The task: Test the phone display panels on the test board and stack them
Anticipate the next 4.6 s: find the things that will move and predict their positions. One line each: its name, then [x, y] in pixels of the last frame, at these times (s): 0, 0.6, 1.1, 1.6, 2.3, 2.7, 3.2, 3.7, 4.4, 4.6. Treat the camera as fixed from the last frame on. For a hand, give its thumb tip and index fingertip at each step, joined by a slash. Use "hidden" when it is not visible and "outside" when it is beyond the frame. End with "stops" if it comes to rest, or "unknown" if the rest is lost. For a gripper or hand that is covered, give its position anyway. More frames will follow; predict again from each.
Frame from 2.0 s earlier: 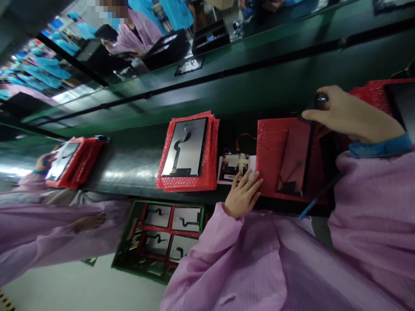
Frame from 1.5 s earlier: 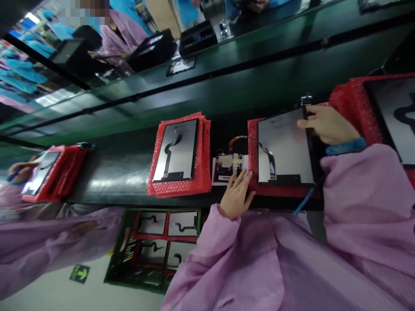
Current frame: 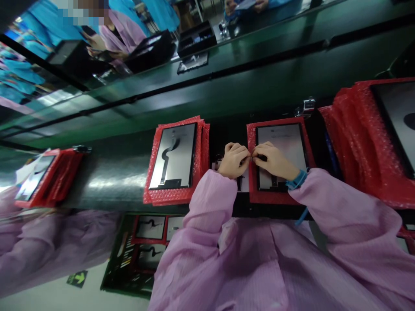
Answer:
display panel with black flex cable: [281, 155] [281, 155] [281, 155] [281, 155] [257, 162] [163, 159] [173, 156] stops
red bubble wrap sleeve: [280, 161] [280, 161] [280, 161] [280, 161] [255, 171] [165, 171] [172, 164] stops
display panel with black flex cable: [399, 125] [399, 125] [399, 125] [399, 125] [399, 125] [399, 125] [399, 125] [399, 125] outside outside
red bubble wrap sleeve: [390, 134] [390, 134] [390, 134] [390, 134] [390, 134] [390, 134] [390, 134] outside outside outside
orange test board ribbon cable: [243, 153] [233, 141] stops
left hand: [249, 157]/[249, 161] [233, 149]/[215, 133] [269, 188]/[271, 167] [268, 188]/[272, 168] [232, 180]/[229, 167] [148, 170]/[148, 161] [150, 169]/[146, 160] [247, 188]/[253, 177] [382, 168]/[380, 158] [397, 164]/[389, 163]
right hand: [254, 159]/[255, 162] [292, 124]/[287, 127] [301, 122]/[295, 124] [304, 115]/[302, 111] [294, 118]/[294, 111] [272, 137]/[271, 134] [275, 143]/[273, 141] [381, 181]/[402, 170] [410, 190]/[404, 189] [414, 195]/[401, 193]

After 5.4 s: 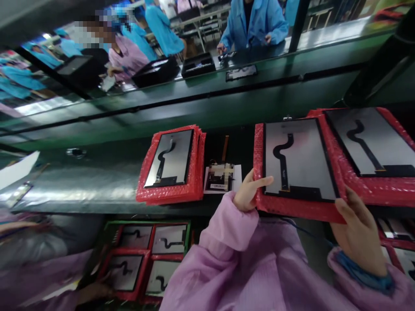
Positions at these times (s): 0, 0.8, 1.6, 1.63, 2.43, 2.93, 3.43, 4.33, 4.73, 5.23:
display panel with black flex cable: [298, 160] [264, 159] stops
red bubble wrap sleeve: [298, 171] [266, 165] stops
orange test board ribbon cable: [225, 148] [225, 148] [222, 147] [222, 146] [228, 144] [235, 155] [239, 161] stops
left hand: [277, 178]/[270, 169] [252, 189]/[256, 184] [224, 151]/[218, 137] [225, 150]/[218, 137] [228, 142]/[231, 144] [237, 152]/[237, 160] [241, 159]/[242, 164] [240, 160]/[240, 165] stops
right hand: [332, 199]/[332, 184] [294, 183]/[296, 176] [253, 166]/[253, 146] [253, 165]/[253, 146] [254, 156]/[255, 134] [255, 144]/[248, 155] [248, 158]/[249, 165] stops

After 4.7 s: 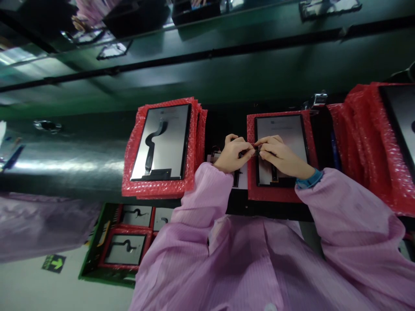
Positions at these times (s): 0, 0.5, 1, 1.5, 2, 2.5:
orange test board ribbon cable: [249, 149] [249, 152] [249, 152] [238, 137] stops
left hand: [252, 150]/[250, 156] [255, 152]/[253, 155] [254, 154]/[253, 155] [236, 143]/[238, 141] [236, 186]/[239, 173] [243, 186]/[248, 173]
right hand: [259, 152]/[259, 159] [260, 153]/[260, 157] [260, 153]/[260, 159] [264, 144]/[257, 142] [277, 136]/[272, 129] [300, 148]/[299, 139]

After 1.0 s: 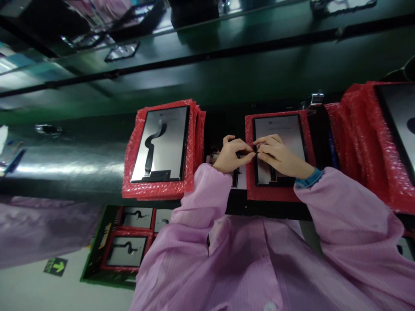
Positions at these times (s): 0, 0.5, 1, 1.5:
orange test board ribbon cable: [248, 152] [236, 138] stops
left hand: [253, 154]/[251, 155] [234, 143]/[236, 142] [235, 186]/[238, 173] [243, 186]/[246, 173]
right hand: [258, 153]/[258, 159] [262, 144]/[256, 142] [274, 136]/[270, 130] [298, 148]/[296, 139]

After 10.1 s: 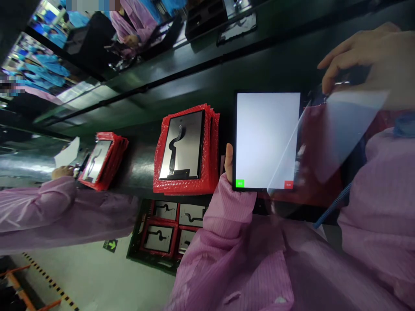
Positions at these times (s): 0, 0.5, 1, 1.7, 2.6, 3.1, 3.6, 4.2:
display panel with black flex cable: hidden hidden [263, 146] [292, 147] [295, 149] [300, 144] [309, 145] [292, 153]
orange test board ribbon cable: hidden hidden hidden [254, 133] [254, 133] [254, 133] [254, 133] [259, 140]
right hand: [330, 87]/[324, 91] [253, 160]/[263, 104] [287, 134]/[276, 122] [308, 139]/[276, 122] [311, 134]/[279, 125] [305, 135]/[290, 128] [330, 134]/[326, 135] [276, 142]/[269, 143]

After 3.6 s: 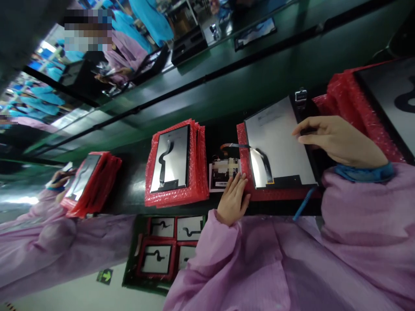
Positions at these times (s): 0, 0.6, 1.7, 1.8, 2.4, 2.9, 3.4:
display panel with black flex cable: [279, 145] [270, 154] stops
orange test board ribbon cable: [228, 147] [232, 145] [242, 154] [242, 154] [242, 154] [232, 149] [227, 140]
left hand: [248, 194]/[249, 178] [232, 155]/[236, 151] [243, 158]/[244, 164] [243, 157]/[244, 163] [243, 157]/[243, 164] [231, 147]/[235, 155] [269, 188]/[263, 168]
right hand: [292, 134]/[290, 135] [253, 145]/[248, 148] [248, 160]/[247, 162] [248, 160]/[247, 162] [247, 159]/[247, 162] [250, 149]/[251, 156] [289, 122]/[290, 121]

